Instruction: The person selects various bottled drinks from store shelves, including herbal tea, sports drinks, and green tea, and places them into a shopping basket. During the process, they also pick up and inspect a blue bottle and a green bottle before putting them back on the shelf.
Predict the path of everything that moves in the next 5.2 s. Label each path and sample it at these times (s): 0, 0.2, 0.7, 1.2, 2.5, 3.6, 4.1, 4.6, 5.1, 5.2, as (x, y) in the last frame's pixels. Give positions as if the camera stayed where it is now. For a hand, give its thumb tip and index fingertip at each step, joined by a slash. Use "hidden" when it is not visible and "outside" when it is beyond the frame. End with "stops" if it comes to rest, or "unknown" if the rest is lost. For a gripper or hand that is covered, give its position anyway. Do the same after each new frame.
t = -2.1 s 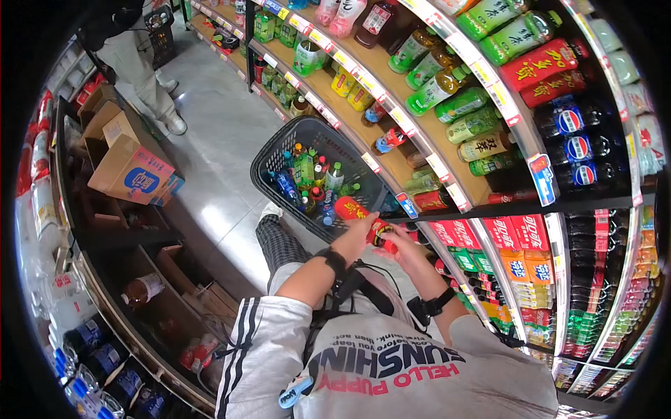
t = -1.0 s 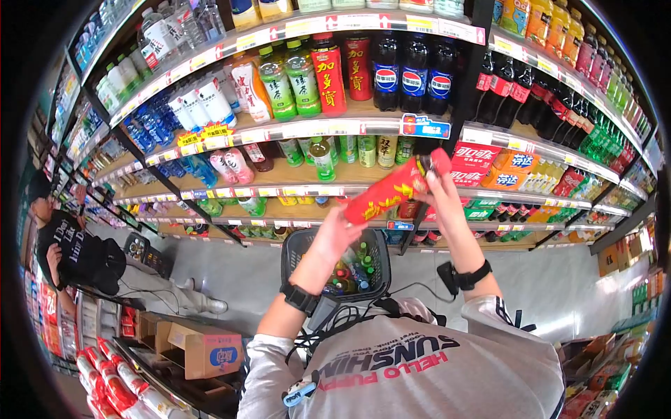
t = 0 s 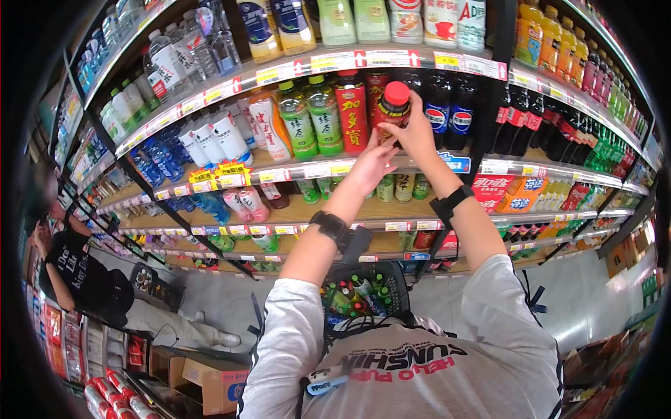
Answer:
red herbal tea bottle: (391, 115) (384, 104) (379, 113) stops
blue sports drink bottle with dark blue cap: (335, 323) (335, 323) (335, 323) (335, 323) (325, 308) (345, 303) (442, 269) (496, 290) (475, 320) (464, 327)
left hand: (390, 147)/(383, 128) (390, 142)/(376, 124) (381, 170)/(374, 158) (354, 215)/(350, 207) (334, 320)/(335, 319) (335, 308)/(347, 310) (394, 294)/(390, 268) (452, 323)/(441, 286) (447, 335)/(434, 305) (440, 338)/(429, 307)
right hand: (384, 125)/(409, 93) (374, 108)/(397, 79) (370, 101)/(391, 76) (379, 173)/(387, 137) (347, 325)/(349, 324) (364, 318)/(370, 306) (468, 242)/(464, 229) (501, 242)/(490, 238) (485, 265)/(478, 263) (477, 274)/(473, 266)

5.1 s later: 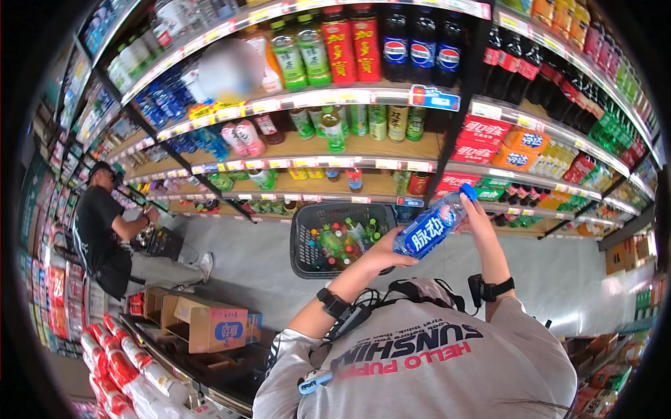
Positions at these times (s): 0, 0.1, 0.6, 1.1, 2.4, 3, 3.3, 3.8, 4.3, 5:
blue sports drink bottle with dark blue cap: (433, 225) (425, 226) (360, 233) (332, 240) (190, 123) (181, 101) (186, 93) (179, 92) stops
left hand: (417, 262)/(409, 232) (409, 265)/(403, 233) (340, 263)/(343, 235) (312, 273)/(318, 241) (177, 141)/(169, 126) (174, 116)/(169, 107) (178, 116)/(170, 104) (187, 133)/(188, 128) (260, 204)/(264, 205) (361, 256)/(362, 255)
right hand: (464, 194)/(459, 196) (454, 201)/(453, 197) (386, 212)/(400, 202) (353, 217)/(368, 213) (169, 130)/(172, 103) (161, 104)/(164, 85) (164, 91)/(175, 74) (167, 110)/(172, 92) (340, 254)/(346, 249) (369, 256)/(371, 254)

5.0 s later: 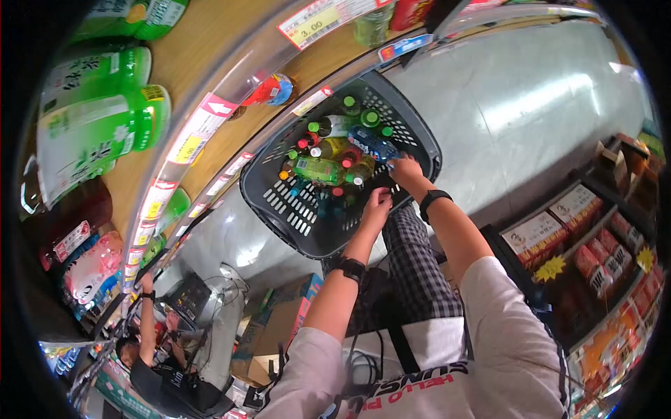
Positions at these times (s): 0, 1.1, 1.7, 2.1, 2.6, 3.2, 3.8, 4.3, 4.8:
navy sports drink bottle with pale blue cap: (374, 146) (362, 277) outside (101, 399) (92, 374) (107, 370) (84, 346) (87, 352) (93, 353)
left hand: (389, 198)/(387, 190) (305, 221)/(326, 209) outside/(137, 414) outside (124, 407)/(105, 392) (107, 384)/(102, 381) (88, 380)/(82, 366) (81, 366)/(83, 375) (88, 370)/(86, 367)
right hand: (393, 173)/(391, 164) (407, 356)/(395, 344) unknown

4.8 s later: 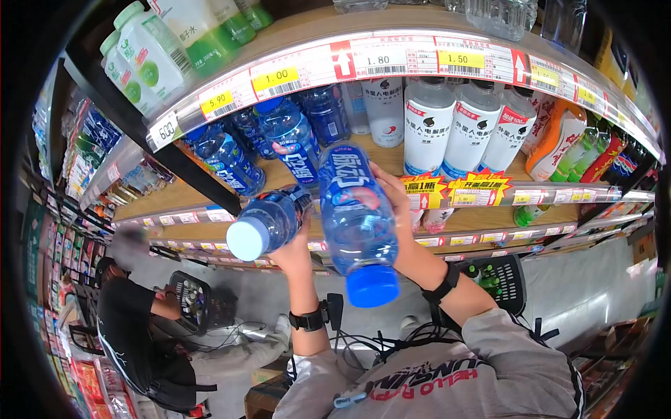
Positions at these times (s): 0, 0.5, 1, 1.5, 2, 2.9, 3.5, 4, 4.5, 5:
blue sports drink bottle with dark blue cap: (356, 218) (360, 157) (337, 132) (337, 132) (333, 131) hidden hidden hidden hidden hidden
navy sports drink bottle with pale blue cap: (273, 220) (261, 206) (236, 156) (241, 146) (249, 149) hidden hidden hidden hidden hidden
green-label plum tea bottle: (456, 294) (456, 294) (456, 294) (456, 294) (456, 294) (456, 294) (456, 294) (456, 294) (468, 296) (511, 322)
left hand: (311, 215)/(270, 206) (301, 200)/(264, 195) (274, 175)/(223, 175) (277, 164)/(229, 162) (282, 172)/(237, 170) (452, 329)/(449, 326) (501, 326)/(500, 325) (466, 316)/(466, 315) (464, 310)/(464, 310) (482, 318)/(489, 315)
right hand: (355, 211)/(373, 176) (358, 196)/(377, 162) (338, 165)/(356, 142) (341, 162)/(359, 139) (341, 170)/(366, 137) (532, 323)/(530, 318) (499, 312)/(497, 311) (467, 304)/(467, 300) (475, 301)/(473, 302) (529, 327)/(530, 327)

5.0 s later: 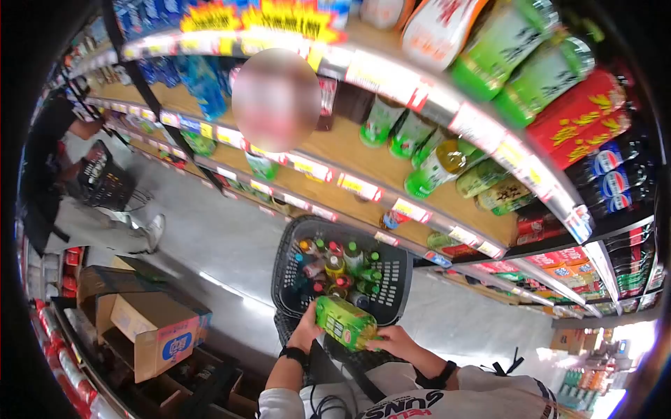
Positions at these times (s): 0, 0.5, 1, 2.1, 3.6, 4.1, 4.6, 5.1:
green-label plum tea bottle: (347, 323) (427, 352) (437, 363) (216, 178) hidden hidden hidden hidden
green tea bottle with white and green label: (353, 256) (353, 256) (353, 256) (353, 256) (353, 256) (353, 256) (350, 255) (354, 270)
left hand: (317, 298)/(330, 300) (381, 315)/(402, 325) (391, 343)/(409, 348) (198, 179)/(216, 177) (309, 306)/(308, 307) (321, 281)/(320, 280) (331, 276)/(337, 279) (335, 281)/(341, 281)
right hand: (368, 344)/(372, 345) (481, 369)/(475, 362) (482, 378)/(476, 376) (202, 180)/(211, 169) (365, 296)/(363, 297) (359, 285)/(361, 283) (345, 248)/(354, 243) (355, 277)/(363, 274)

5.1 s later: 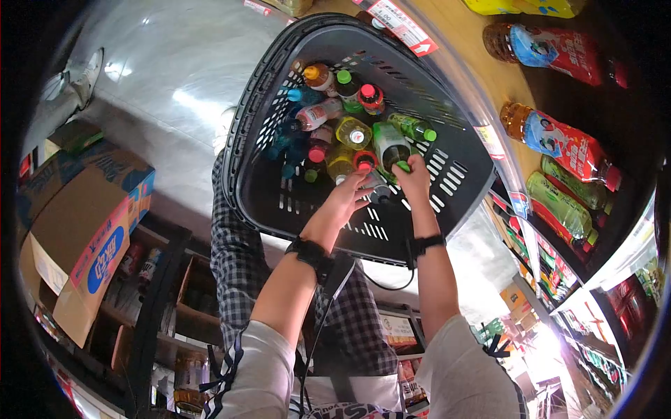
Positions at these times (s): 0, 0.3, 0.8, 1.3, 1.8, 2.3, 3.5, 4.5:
green tea bottle with white and green label: (391, 148) (399, 187) (159, 137) hidden hidden hidden hidden hidden
left hand: (361, 172)/(369, 171) (376, 167)/(388, 176) (186, 123)/(237, 105) unknown
right hand: (393, 166)/(407, 164) (410, 216)/(427, 210) (206, 259)/(236, 212) unknown

